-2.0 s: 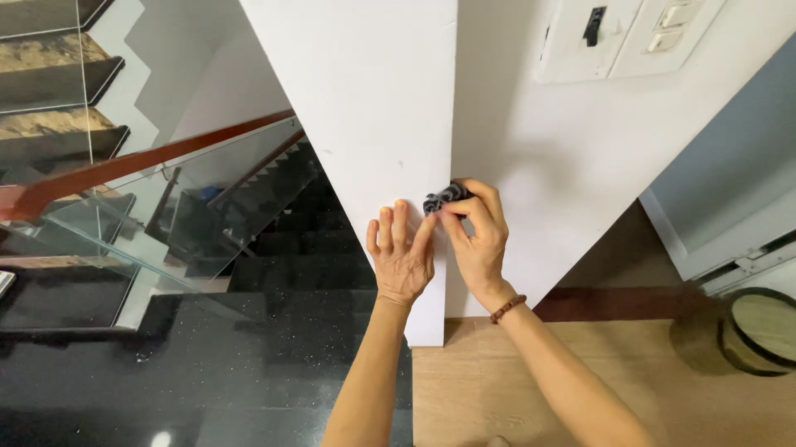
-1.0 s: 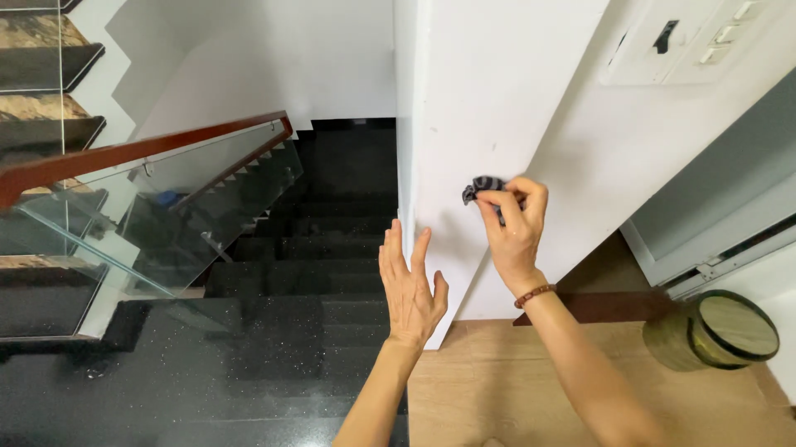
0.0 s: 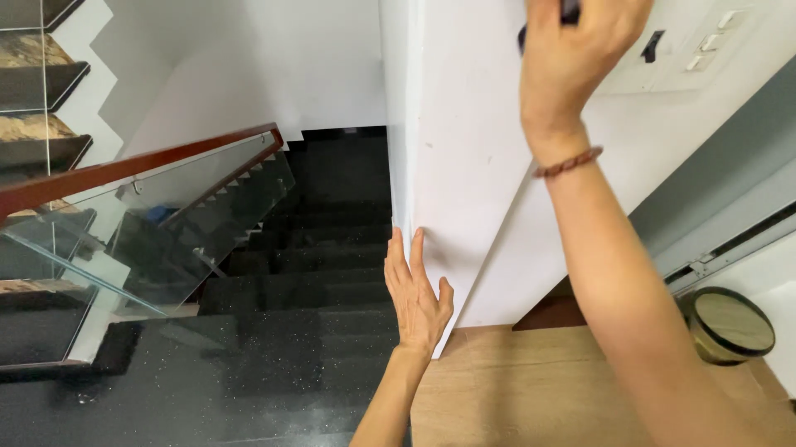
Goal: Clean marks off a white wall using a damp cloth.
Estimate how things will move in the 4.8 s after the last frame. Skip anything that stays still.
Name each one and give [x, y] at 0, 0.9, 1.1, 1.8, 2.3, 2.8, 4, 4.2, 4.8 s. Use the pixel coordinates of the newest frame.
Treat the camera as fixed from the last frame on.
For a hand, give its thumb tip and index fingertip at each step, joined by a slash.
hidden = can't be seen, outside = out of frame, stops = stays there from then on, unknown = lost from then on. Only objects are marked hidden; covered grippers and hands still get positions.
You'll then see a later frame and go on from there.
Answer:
dark striped cloth: [553, 15] [543, 151] [482, 234] [471, 281] [455, 140] [462, 252] [461, 239] [495, 248] [507, 263]
left hand: [440, 280]/[417, 230] [486, 342]/[481, 305] [478, 331]/[477, 299] [458, 341]/[453, 322] [448, 342]/[451, 323] [441, 341]/[449, 317] [464, 352]/[451, 316] [474, 359]/[465, 319] [489, 334]/[482, 291]
right hand: outside/[539, 3] [543, 182]/[547, 163] [490, 258]/[486, 236] [485, 296]/[475, 277] [477, 186]/[474, 158] [472, 252]/[461, 235] [472, 247]/[473, 244] [502, 254]/[496, 250] [511, 270]/[504, 264]

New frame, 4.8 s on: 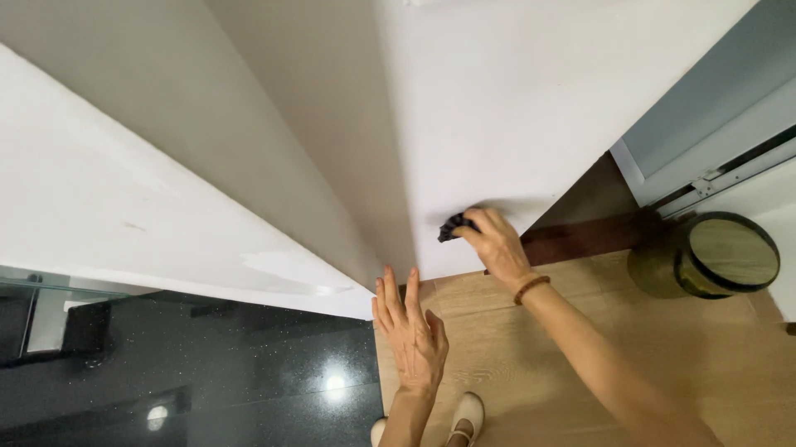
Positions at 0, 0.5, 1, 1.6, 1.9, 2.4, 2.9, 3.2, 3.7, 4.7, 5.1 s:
dark striped cloth: [455, 226] [438, 179] [497, 34] [438, 39] [411, 183] [403, 97] outside [552, 160] [649, 51] [563, 140] [557, 72]
left hand: [424, 314]/[411, 269] [427, 299]/[408, 254] [420, 308]/[400, 266] [388, 331]/[362, 291] [385, 336]/[356, 294] [395, 329]/[368, 285] [462, 294]/[433, 253] [513, 272]/[488, 228] [506, 295]/[478, 259] [514, 302]/[485, 265] [517, 284]/[493, 245]
right hand: [460, 234]/[451, 228] [445, 188]/[444, 186] [492, 67]/[492, 64] [441, 71]/[439, 66] [417, 181]/[410, 179] [418, 112]/[416, 112] outside [574, 156]/[565, 156] [636, 71]/[644, 77] [572, 135]/[571, 135] [568, 87]/[573, 91]

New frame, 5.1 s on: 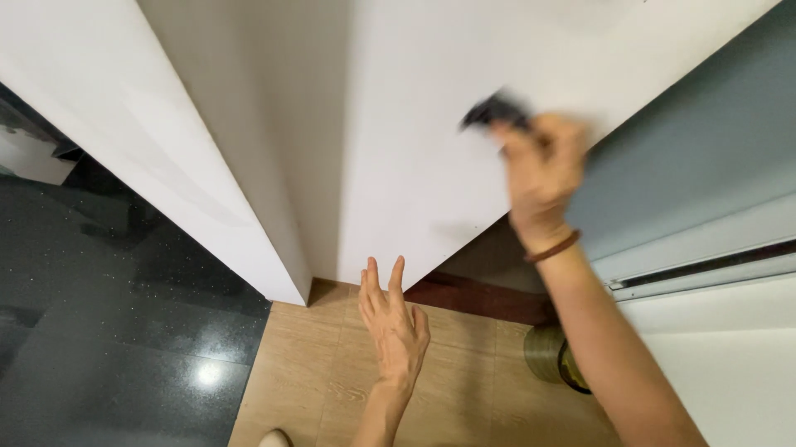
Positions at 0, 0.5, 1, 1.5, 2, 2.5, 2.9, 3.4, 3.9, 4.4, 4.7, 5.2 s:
dark striped cloth: [499, 115] [761, 27] [593, 138] [533, 180] [577, 62] [600, 50] [499, 234] [488, 239] [468, 291] [468, 307] [522, 261] [425, 191]
left hand: [407, 308]/[398, 259] [418, 300]/[408, 249] [424, 288]/[418, 236] [436, 291]/[436, 238] [426, 308]/[419, 256] [408, 312]/[395, 265] [396, 348]/[379, 303] [425, 337]/[412, 290] [477, 288]/[451, 263] [456, 315]/[455, 285] [435, 281]/[439, 271] [388, 296]/[383, 280]
right hand: [504, 133]/[507, 137] [729, 40]/[743, 25] [596, 144]/[596, 143] [543, 186]/[541, 182] [556, 94]/[561, 97] [582, 88]/[586, 77] [506, 241]/[499, 235] [494, 242]/[492, 241] [478, 293]/[494, 262] [484, 293]/[481, 305] [529, 252]/[534, 238] [433, 214]/[419, 197]

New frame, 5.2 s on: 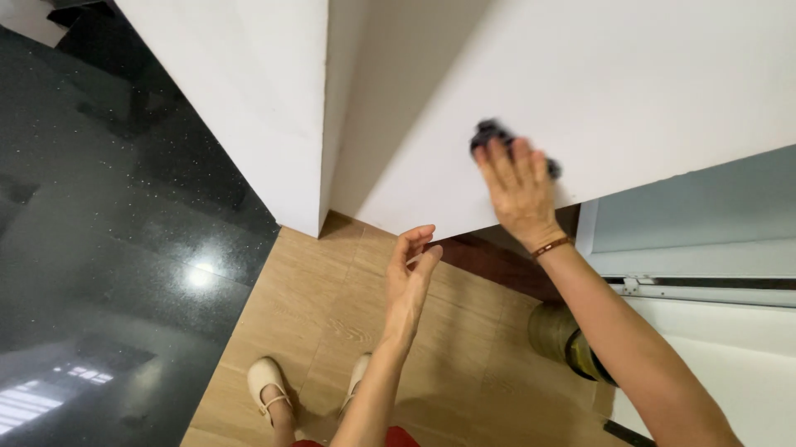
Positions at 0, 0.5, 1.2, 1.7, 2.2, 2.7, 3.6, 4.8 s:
dark striped cloth: [504, 143] [641, 4] outside [517, 102] [403, 125] outside [507, 17] [484, 207]
left hand: [438, 251]/[433, 232] [406, 253]/[401, 233] [384, 271]/[380, 246] [381, 278]/[375, 253] [386, 267]/[379, 243] [361, 277]/[354, 255] [377, 285]/[371, 261] [403, 299]/[398, 278]
right hand: [502, 171]/[496, 148] [614, 71]/[610, 19] [602, 38]/outside [525, 126]/[519, 113] [409, 149]/[391, 135] [426, 39]/outside [504, 86]/[480, 39] [498, 217]/[492, 209]

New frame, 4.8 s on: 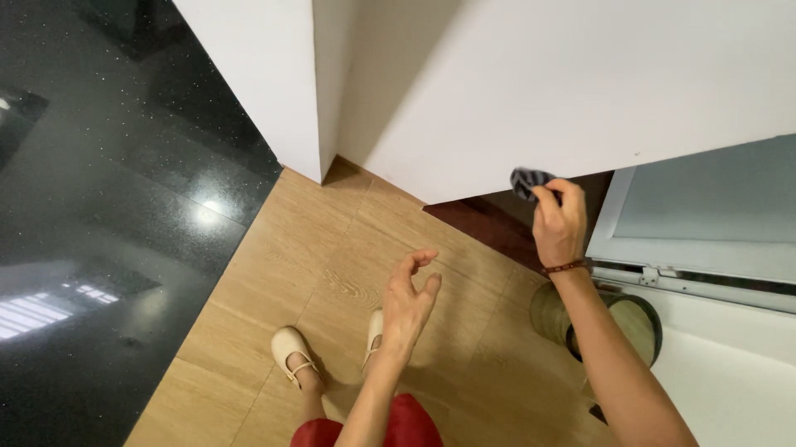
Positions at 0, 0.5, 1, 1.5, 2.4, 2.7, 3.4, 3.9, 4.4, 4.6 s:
dark striped cloth: [534, 185] [566, 192] [626, 185] [610, 182] [570, 186] [584, 183] [541, 195] [509, 201] [485, 207] [500, 216]
left hand: [437, 277]/[432, 253] [468, 279]/[464, 254] [471, 288]/[466, 264] [464, 289]/[460, 264] [472, 291]/[465, 266] [466, 293]/[460, 268] [460, 301]/[453, 275] [442, 308]/[435, 283] [437, 302]/[430, 278] [434, 301]/[426, 276]
right hand: [548, 198]/[543, 188] [579, 196]/[584, 195] [653, 181]/[649, 187] [630, 167]/[649, 183] [599, 172]/[612, 187] [612, 169]/[624, 185] [556, 181]/[578, 201] [530, 187]/[547, 198] [496, 197]/[508, 210] [520, 212]/[535, 226]

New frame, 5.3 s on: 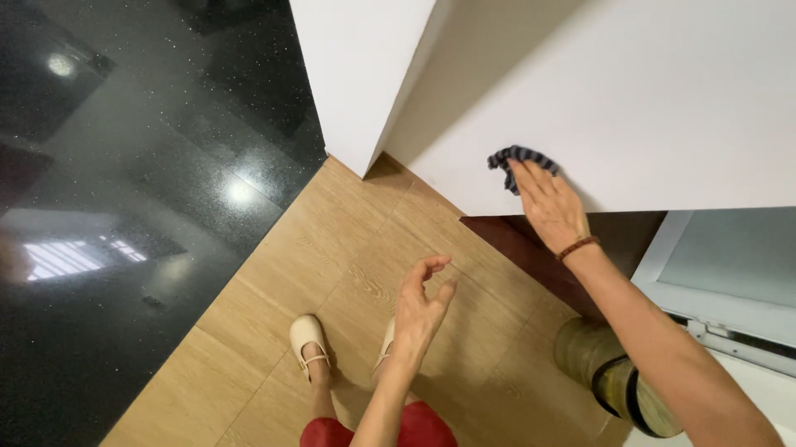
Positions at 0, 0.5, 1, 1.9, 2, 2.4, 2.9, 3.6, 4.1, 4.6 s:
dark striped cloth: [519, 163] [494, 131] [526, 43] [561, 23] outside [445, 129] [512, 59] [525, 103] [529, 112] [459, 181]
left hand: [454, 284]/[447, 260] [447, 263]/[441, 236] [438, 265]/[433, 239] [442, 267]/[440, 244] [442, 270]/[434, 251] [436, 269]/[428, 246] [440, 265]/[429, 242] [407, 250]/[410, 239] [397, 241]/[406, 233] [376, 246]/[388, 228]
right hand: [539, 194]/[521, 167] [504, 168]/[492, 133] [481, 106]/[487, 66] [561, 72]/[555, 30] [547, 64]/outside [461, 128]/[449, 126] [492, 97]/[497, 72] [535, 150]/[518, 109] [522, 171]/[514, 127] [453, 198]/[449, 183]

